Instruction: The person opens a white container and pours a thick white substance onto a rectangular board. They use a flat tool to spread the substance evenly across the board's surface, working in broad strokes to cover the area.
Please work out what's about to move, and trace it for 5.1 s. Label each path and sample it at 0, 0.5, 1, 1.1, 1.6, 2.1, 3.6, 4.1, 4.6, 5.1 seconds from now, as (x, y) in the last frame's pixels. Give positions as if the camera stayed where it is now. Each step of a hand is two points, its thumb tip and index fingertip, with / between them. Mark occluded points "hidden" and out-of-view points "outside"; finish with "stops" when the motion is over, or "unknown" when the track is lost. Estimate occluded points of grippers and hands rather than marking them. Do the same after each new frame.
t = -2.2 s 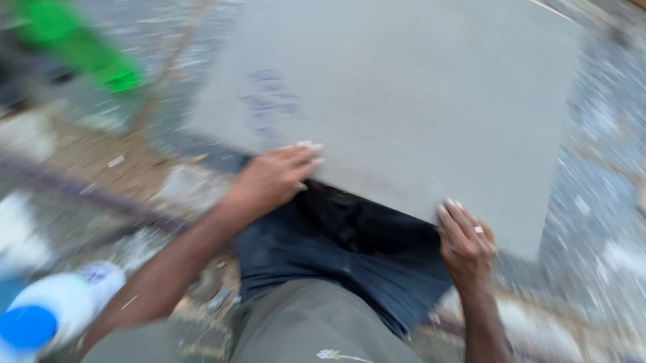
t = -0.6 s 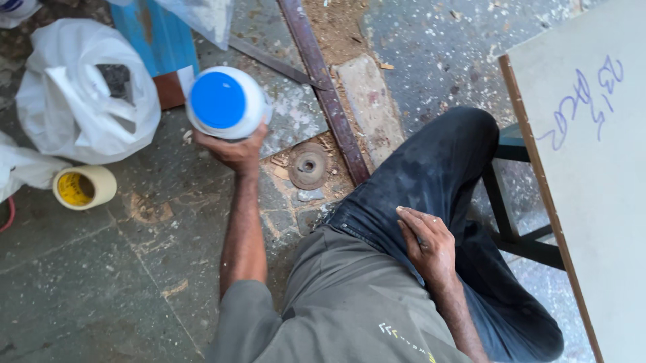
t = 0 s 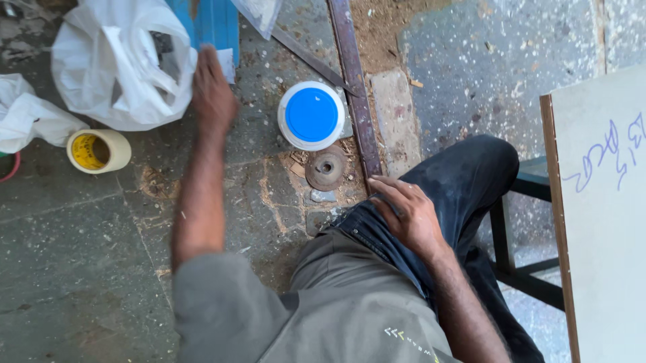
white plastic glue jar: (312, 116) (312, 116) (312, 116) (312, 116) (312, 116) (312, 116) (325, 112) (336, 107) (334, 101) (442, 122)
round blue jar lid: (311, 115) (311, 115) (311, 115) (311, 115) (311, 115) (311, 115) (312, 126) (395, 72) (389, 119) (389, 119)
flat brown spreader with white edge: (222, 67) (257, 66) (446, 170) (453, 175) (438, 148) (538, 202) (636, 287) stops
left hand: (220, 84)/(206, 45) (274, 81)/(235, 39) (425, 189)/(450, 135) (434, 194)/(457, 140) (433, 168)/(445, 116) (462, 217)/(441, 137) (346, 134)/(299, 107) (350, 140)/(301, 93) (353, 132)/(302, 83) (445, 170)/(465, 82)
right hand: (374, 202)/(373, 180) (411, 202)/(415, 184) (459, 207)/(484, 155) (468, 211)/(490, 168) (466, 224)/(467, 213) (518, 245)/(541, 235) (320, 140)/(306, 105) (412, 69)/(413, 35) (352, 120)/(363, 73) (430, 161)/(480, 105)

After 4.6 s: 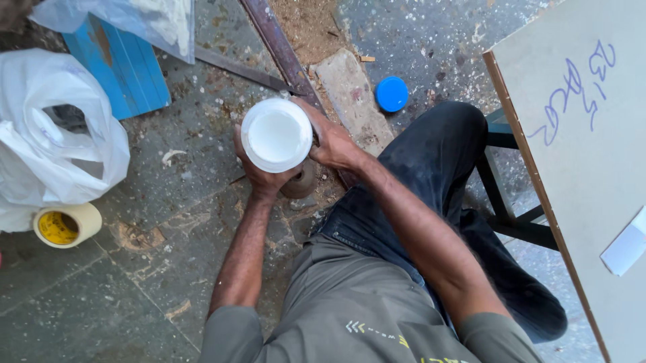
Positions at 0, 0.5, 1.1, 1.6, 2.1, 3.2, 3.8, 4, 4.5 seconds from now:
white plastic glue jar: (277, 136) (381, 142) (549, 207) outside outside outside outside outside (458, 118)
flat brown spreader with white edge: (626, 245) (626, 245) (626, 245) (626, 245) outside outside outside outside outside
left hand: (305, 160)/(236, 131) (394, 190)/(373, 116) (528, 253)/(636, 220) outside outside outside outside outside (478, 148)/(450, 102)
right hand: (301, 148)/(296, 99) (384, 176)/(415, 106) (485, 224)/(588, 168) (563, 265)/(622, 274) (594, 298)/(635, 293) outside outside outside outside

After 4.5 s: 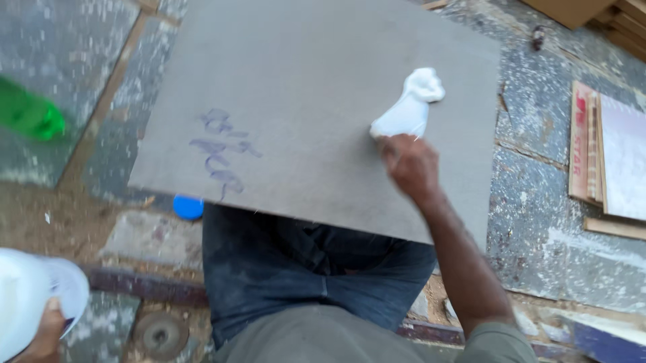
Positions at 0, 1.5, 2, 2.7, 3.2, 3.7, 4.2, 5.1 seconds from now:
grey rectangular laminate board: (328, 106) (297, 115) (307, 122) (305, 117) (321, 115) (324, 121) (342, 130) (298, 160)
white plastic glue jar: (35, 300) outside stops
flat brown spreader with white edge: (384, 141) (342, 141) (316, 146) (353, 117) (372, 114) (382, 135) (429, 158) (316, 130)
left hand: (84, 297)/(36, 283) (104, 208)/(99, 204) (121, 202)/(117, 196) (123, 188)/(115, 179) (145, 167)/(137, 159) (155, 142)/(156, 140) (180, 99)/(178, 105) (153, 213)/(157, 179)
right hand: (386, 148)/(382, 140) (314, 154)/(316, 149) (310, 156)/(307, 158) (334, 119)/(333, 123) (355, 114)/(355, 112) (373, 145)/(366, 142) (431, 169)/(426, 160) (300, 133)/(297, 129)

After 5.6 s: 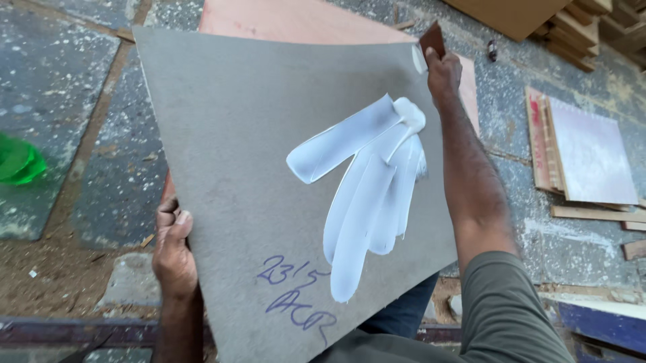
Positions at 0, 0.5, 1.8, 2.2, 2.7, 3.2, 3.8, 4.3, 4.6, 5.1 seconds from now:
grey rectangular laminate board: (318, 166) (319, 161) (325, 152) (328, 152) (324, 151) (328, 160) (324, 155) (325, 153) (335, 158) (334, 152)
flat brown spreader with white edge: (429, 47) (276, 80) (449, 33) (321, 26) (336, 115) (359, 70) (454, 35) (426, 2) (431, 44) (395, 56)
left hand: (184, 221)/(184, 190) (186, 207)/(187, 177) (196, 177)/(201, 153) (189, 173)/(198, 154) (178, 170)/(189, 150) (195, 175)/(198, 149) (200, 175)/(198, 150) (198, 173)/(195, 150) (210, 176)/(205, 153) (199, 177)/(196, 152)
right hand: (431, 49)/(430, 55) (288, 88)/(286, 86) (445, 37)/(447, 41) (337, 41)/(335, 42) (361, 125)/(356, 120) (357, 68)/(357, 75) (451, 45)/(451, 35) (430, 15)/(423, 20) (425, 49)/(425, 46) (399, 66)/(391, 46)

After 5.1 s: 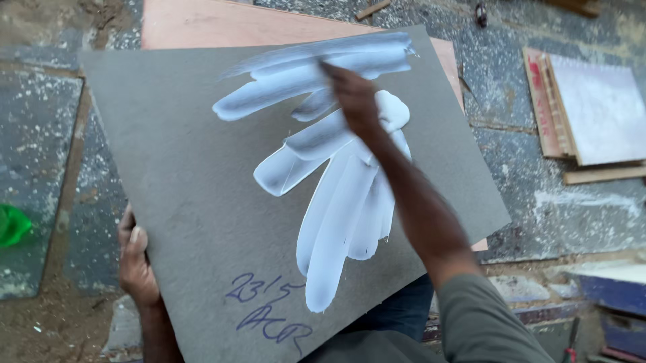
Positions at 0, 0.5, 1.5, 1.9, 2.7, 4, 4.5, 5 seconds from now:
grey rectangular laminate board: (293, 171) (280, 181) (280, 193) (273, 199) (283, 199) (285, 198) (291, 201) (286, 199)
flat brown spreader with white edge: (328, 71) (324, 200) (289, 39) (178, 40) (85, 34) (361, 36) (125, 86) (343, 29)
left hand: (136, 234)/(135, 205) (130, 245)/(127, 208) (133, 240)/(134, 201) (131, 250)/(125, 199) (138, 243)/(136, 201) (147, 243)/(143, 204) stops
right hand: (334, 80)/(322, 60) (319, 200)/(316, 190) (298, 66)/(296, 61) (189, 57)/(200, 69) (112, 61)/(120, 57) (358, 50)/(356, 44) (143, 99)/(141, 100) (336, 40)/(341, 48)

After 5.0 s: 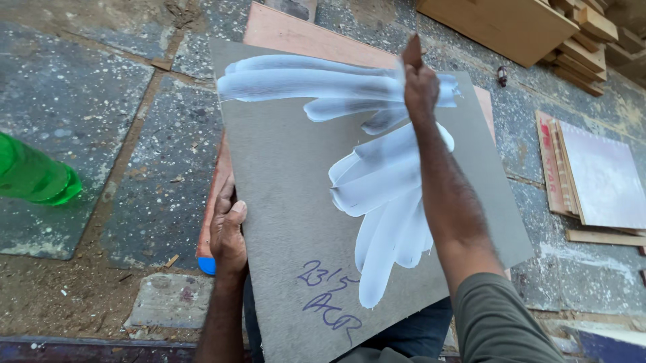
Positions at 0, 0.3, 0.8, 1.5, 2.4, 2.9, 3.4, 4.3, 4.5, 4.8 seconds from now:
grey rectangular laminate board: (363, 192) (367, 193) (367, 191) (371, 186) (368, 197) (375, 210) (359, 220) (391, 193) (387, 197) (392, 197)
flat brown spreader with white edge: (410, 56) (355, 63) (341, 26) (258, 24) (350, 31) (275, 51) (309, 33) (189, 15) (259, 15) (298, 52)
left hand: (240, 209)/(236, 178) (242, 212)/(237, 179) (240, 211)/(236, 178) (246, 214)/(241, 176) (244, 225)/(233, 180) (240, 222)/(237, 184) (229, 228)/(227, 185) (256, 142)/(248, 107) (254, 158)/(238, 107) (260, 158)/(244, 104)
right hand: (403, 64)/(404, 72) (353, 65)/(353, 60) (344, 40)/(340, 45) (284, 49)/(281, 46) (357, 47)/(350, 36) (274, 57)/(276, 54) (307, 47)/(313, 63) (199, 26)/(205, 34) (258, 23)/(260, 35) (297, 50)/(302, 61)

